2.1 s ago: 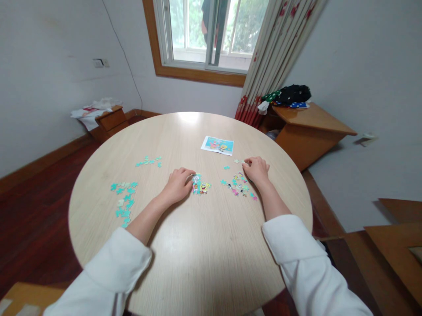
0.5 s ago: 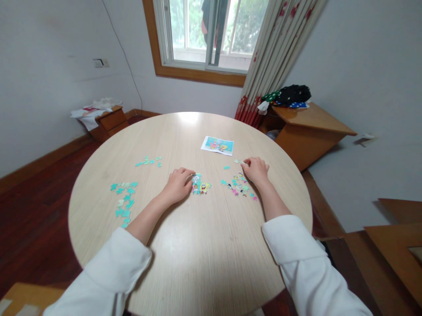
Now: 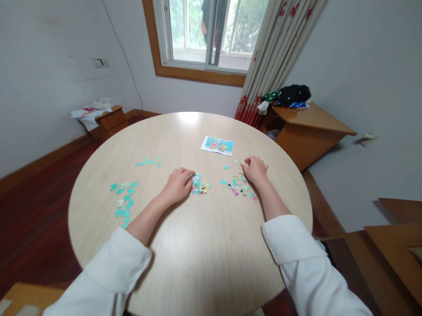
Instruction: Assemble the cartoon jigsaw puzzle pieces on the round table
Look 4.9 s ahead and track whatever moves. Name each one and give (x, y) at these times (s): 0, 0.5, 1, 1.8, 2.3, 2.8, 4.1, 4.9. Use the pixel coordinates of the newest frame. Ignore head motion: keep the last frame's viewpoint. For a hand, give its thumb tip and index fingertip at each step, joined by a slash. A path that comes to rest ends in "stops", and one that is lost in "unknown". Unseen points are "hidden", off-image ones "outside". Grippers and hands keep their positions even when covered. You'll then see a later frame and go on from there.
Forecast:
pale green puzzle piece: (241, 163) (241, 163) (237, 156) (206, 172) (202, 177) (203, 178) (235, 165) (235, 165)
left hand: (190, 181)/(195, 175) (190, 181)/(195, 176) (190, 181)/(195, 175) (193, 176)/(193, 178) (198, 179)/(200, 178) (203, 179)/(201, 182) (182, 169)/(174, 177) (182, 169)/(175, 176)
right hand: (243, 164)/(244, 163) (242, 163)/(243, 163) (238, 157)/(237, 156) (206, 173)/(208, 172) (205, 177)/(206, 176) (204, 179)/(206, 177) (237, 165)/(237, 163) (237, 166)/(236, 163)

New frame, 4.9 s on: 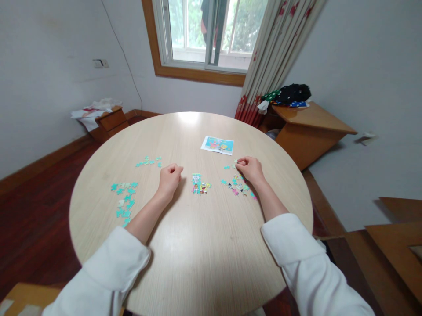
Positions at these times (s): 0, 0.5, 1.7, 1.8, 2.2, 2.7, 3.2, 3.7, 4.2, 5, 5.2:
left hand: (182, 168)/(175, 176) (182, 168)/(175, 176) (180, 168)/(175, 176) (179, 167)/(174, 176) (178, 165)/(175, 171) (179, 168)/(176, 170) (180, 170)/(177, 170) (198, 183)/(200, 185) (192, 183)/(200, 185) stops
right hand: (237, 166)/(236, 163) (238, 166)/(236, 163) (263, 165)/(262, 165) unknown

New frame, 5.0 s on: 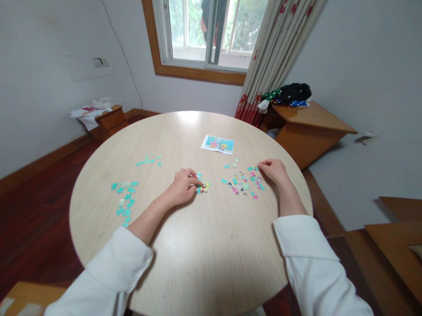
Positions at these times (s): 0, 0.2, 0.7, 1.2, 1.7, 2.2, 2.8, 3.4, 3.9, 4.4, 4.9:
assembled cartoon puzzle section: (202, 186) (202, 186) (201, 184) (197, 180) (195, 179) stops
left hand: (193, 185)/(203, 186) (193, 185)/(203, 186) (198, 184)/(201, 178) (193, 180)/(196, 175) (191, 179)/(194, 175) (188, 177)/(194, 175) (198, 185)/(203, 179) (193, 176)/(196, 179) (193, 178)/(197, 179) (187, 174)/(189, 175) (187, 176)/(187, 178)

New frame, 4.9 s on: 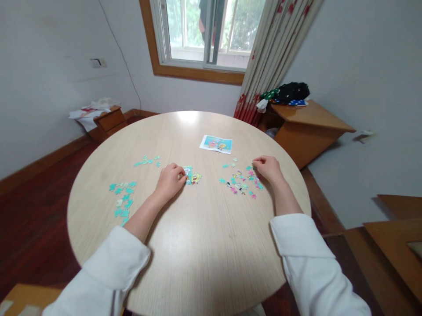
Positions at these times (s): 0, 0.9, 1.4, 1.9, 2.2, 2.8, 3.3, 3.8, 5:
left hand: (184, 176)/(185, 177) (179, 171)/(181, 172) (177, 170)/(180, 170) (176, 168)/(179, 167) (175, 168)/(178, 167) (176, 169)/(178, 169) stops
right hand: (255, 164)/(252, 164) (245, 172)/(245, 172) (239, 178)/(239, 179) (238, 175)/(237, 174) stops

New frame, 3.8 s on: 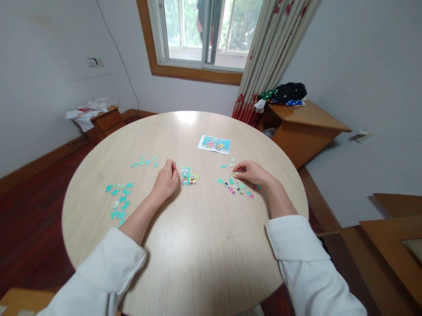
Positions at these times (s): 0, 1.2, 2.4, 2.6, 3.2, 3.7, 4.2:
yellow-green patterned puzzle piece: (234, 174) (234, 172) (206, 169) (199, 176) (197, 178) (194, 176) (177, 167)
left hand: (174, 171)/(175, 171) (175, 172)/(176, 171) (190, 174)/(192, 175) (197, 178)/(197, 177) (198, 179)/(197, 176) (197, 179)/(197, 174) (182, 170)/(182, 166)
right hand: (234, 176)/(233, 174) (233, 177)/(235, 174) (206, 170)/(208, 179) (201, 173)/(203, 182) (197, 178)/(199, 188) (199, 179)/(199, 189) (204, 178)/(200, 185)

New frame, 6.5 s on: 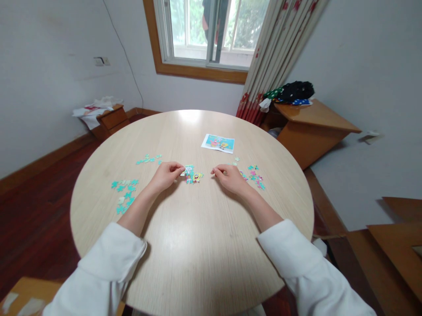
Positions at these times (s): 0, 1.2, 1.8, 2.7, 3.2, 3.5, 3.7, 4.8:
yellow-green patterned puzzle piece: (183, 171) (187, 170) (197, 175) (199, 177) stops
left hand: (185, 169)/(185, 173) (191, 173)/(190, 170) (197, 177)/(196, 175) (196, 176)/(195, 177) (196, 175)/(194, 177) (195, 175)/(194, 177) (195, 175)/(194, 177) (183, 164)/(184, 166)
right hand: (215, 170)/(211, 177) (224, 169)/(222, 171) (201, 178)/(199, 182) (202, 175)/(200, 181) (203, 175)/(199, 177) stops

